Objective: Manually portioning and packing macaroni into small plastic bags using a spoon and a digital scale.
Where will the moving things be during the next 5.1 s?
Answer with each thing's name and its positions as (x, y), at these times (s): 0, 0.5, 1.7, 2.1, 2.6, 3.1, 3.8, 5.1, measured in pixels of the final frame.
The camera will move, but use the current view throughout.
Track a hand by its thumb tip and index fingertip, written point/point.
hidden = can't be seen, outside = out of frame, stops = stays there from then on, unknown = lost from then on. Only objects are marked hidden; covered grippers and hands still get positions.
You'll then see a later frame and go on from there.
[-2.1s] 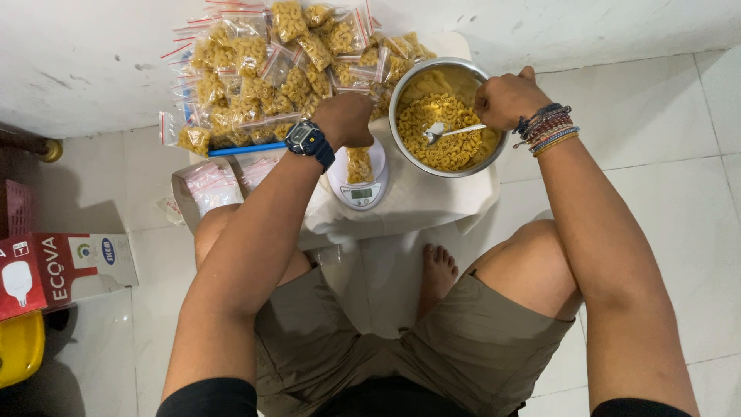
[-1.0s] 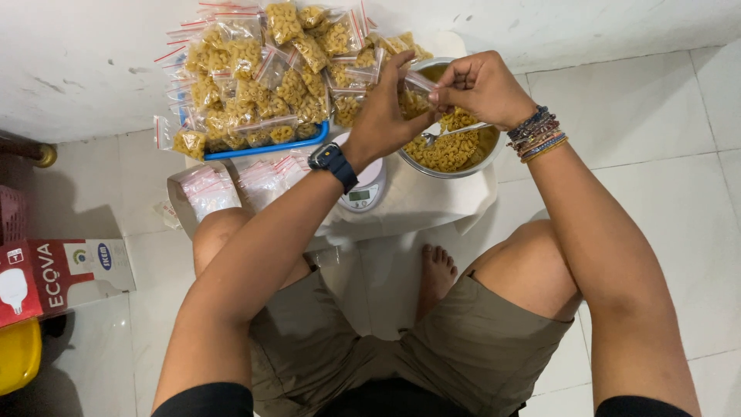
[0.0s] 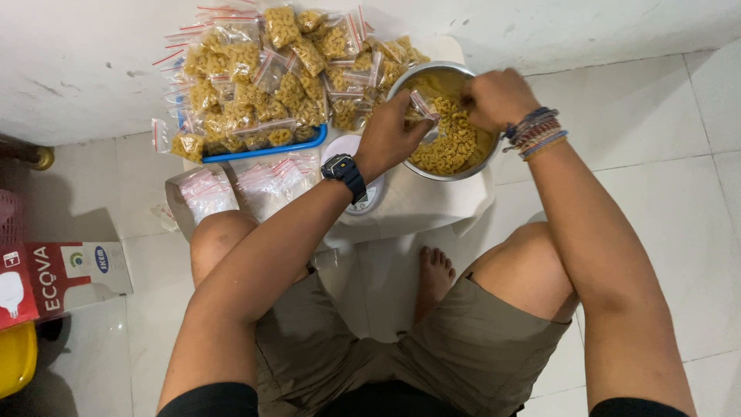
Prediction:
metal spoon: (449, 125) (457, 85) (456, 101) (455, 101) (469, 83) (454, 122) stops
small zip bag of macaroni: (419, 111) (415, 113) (419, 117) (420, 114) (411, 101) (384, 97) (356, 158) (353, 156)
left hand: (429, 123)/(414, 116) (425, 125)/(414, 111) (427, 132)/(415, 109) (428, 132)/(415, 111) (416, 120)/(409, 98) (391, 102)/(388, 86) (352, 154)/(348, 139) (353, 132)/(341, 118)
right hand: (482, 109)/(469, 104) (473, 77)/(493, 78) (462, 96)/(479, 89) (465, 98)/(481, 92) (481, 80)/(500, 79) (478, 114)/(483, 107) stops

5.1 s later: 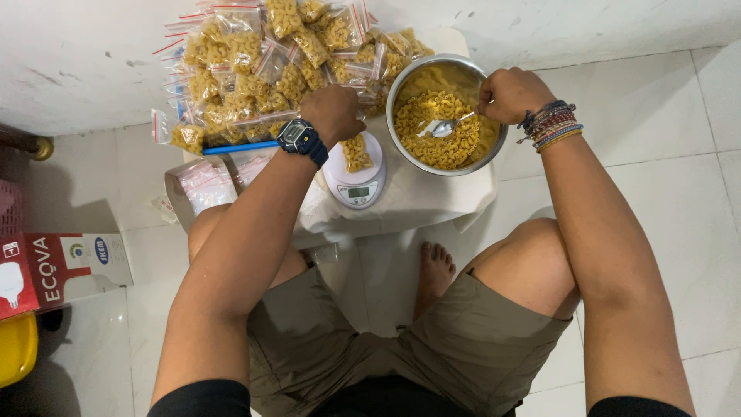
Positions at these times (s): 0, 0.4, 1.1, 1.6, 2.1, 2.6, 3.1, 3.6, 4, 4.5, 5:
small zip bag of macaroni: (355, 152) (356, 152) (356, 151) (355, 151) (359, 152) (388, 113) (401, 115) (408, 109) (407, 114) stops
left hand: (355, 128)/(343, 113) (351, 121)/(341, 114) (336, 119)/(336, 118) (335, 120)/(337, 117) (343, 119)/(349, 117) (370, 104)/(383, 95) (402, 115)/(408, 57) (417, 100)/(426, 97) (418, 104)/(422, 111) (422, 106)/(430, 102) (424, 109)/(433, 101)
right hand: (483, 113)/(487, 105) (484, 113)/(487, 106) (483, 113)/(487, 105) (483, 113)/(487, 106) (484, 110)/(484, 107) (433, 121)/(431, 98) (421, 108)/(420, 101) (428, 93)/(427, 83) (427, 90)/(426, 86) (428, 92)/(428, 85) (435, 94)/(437, 91)

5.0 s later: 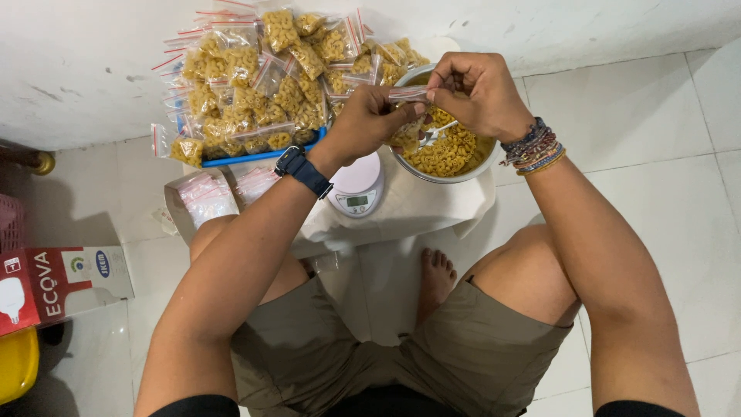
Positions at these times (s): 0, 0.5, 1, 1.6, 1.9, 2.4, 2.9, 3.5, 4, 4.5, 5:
small zip bag of macaroni: (408, 120) (407, 126) (406, 131) (407, 138) (408, 145) (409, 135) (389, 96) (370, 68) (370, 53) stops
left hand: (420, 112)/(428, 104) (421, 118)/(425, 118) (418, 123)/(426, 119) (419, 131)/(425, 128) (416, 137)/(418, 138) (419, 130)/(423, 129) (396, 87)/(404, 72) (356, 57)/(358, 55) (370, 68)/(379, 69) (299, 173)/(295, 148) (292, 170)/(281, 176)
right hand: (430, 96)/(432, 94) (425, 102)/(428, 100) (419, 111)/(422, 106) (414, 110)/(418, 110) (406, 116)/(410, 117) (405, 107)/(425, 107) (424, 88)/(443, 94) (442, 90)/(454, 93) (439, 94)/(453, 99) stops

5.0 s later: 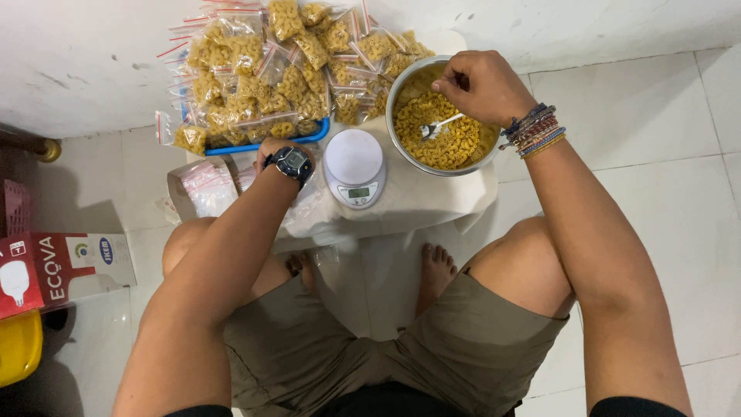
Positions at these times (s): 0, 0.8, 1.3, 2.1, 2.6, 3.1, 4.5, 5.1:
empty clear zip bag: hidden hidden hidden (396, 88) (405, 107) (405, 110) (415, 107) (418, 89)
left hand: (295, 165)/(284, 170) (297, 136)/(296, 133) (301, 120)/(295, 112) (398, 93)/(395, 86) (402, 97)/(405, 91) (404, 104)/(409, 94) (430, 119)/(428, 74) (432, 104)/(416, 70)
right hand: (440, 86)/(455, 92) (435, 95)/(448, 101) (433, 101)/(444, 104) (414, 97)/(410, 94) (421, 91)/(412, 87) (420, 99)/(416, 95) (424, 100)/(429, 94) (458, 88)/(454, 86)

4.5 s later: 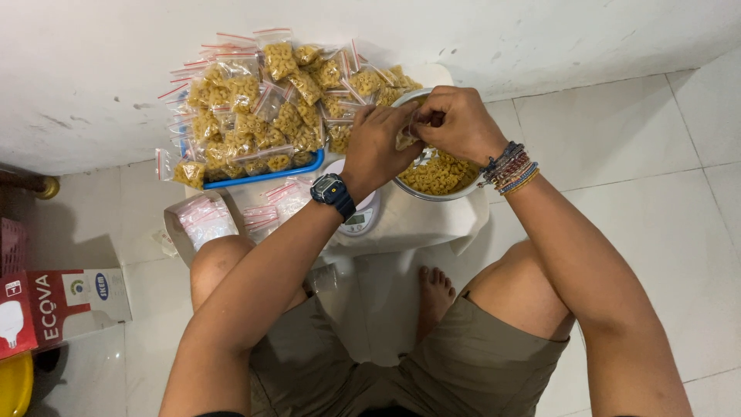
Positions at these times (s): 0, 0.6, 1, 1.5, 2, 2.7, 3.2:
metal spoon: (430, 152) (430, 152) (442, 152) (439, 149) (437, 148) (448, 146) (464, 124)
empty clear zip bag: (406, 133) (409, 117) (409, 119) (410, 121) (413, 124) (411, 127) (413, 140)
left hand: (422, 144)/(417, 102) (422, 130)/(406, 99) (419, 130)/(406, 101) (422, 134)/(408, 101) (424, 138)/(410, 105) (423, 138)/(409, 110) (421, 153)/(414, 127)
right hand: (415, 127)/(419, 121) (447, 114)/(443, 112) (453, 143)/(456, 147) (453, 147)/(458, 155) (448, 133)/(444, 132) (451, 139)/(454, 138) (486, 116)/(485, 116)

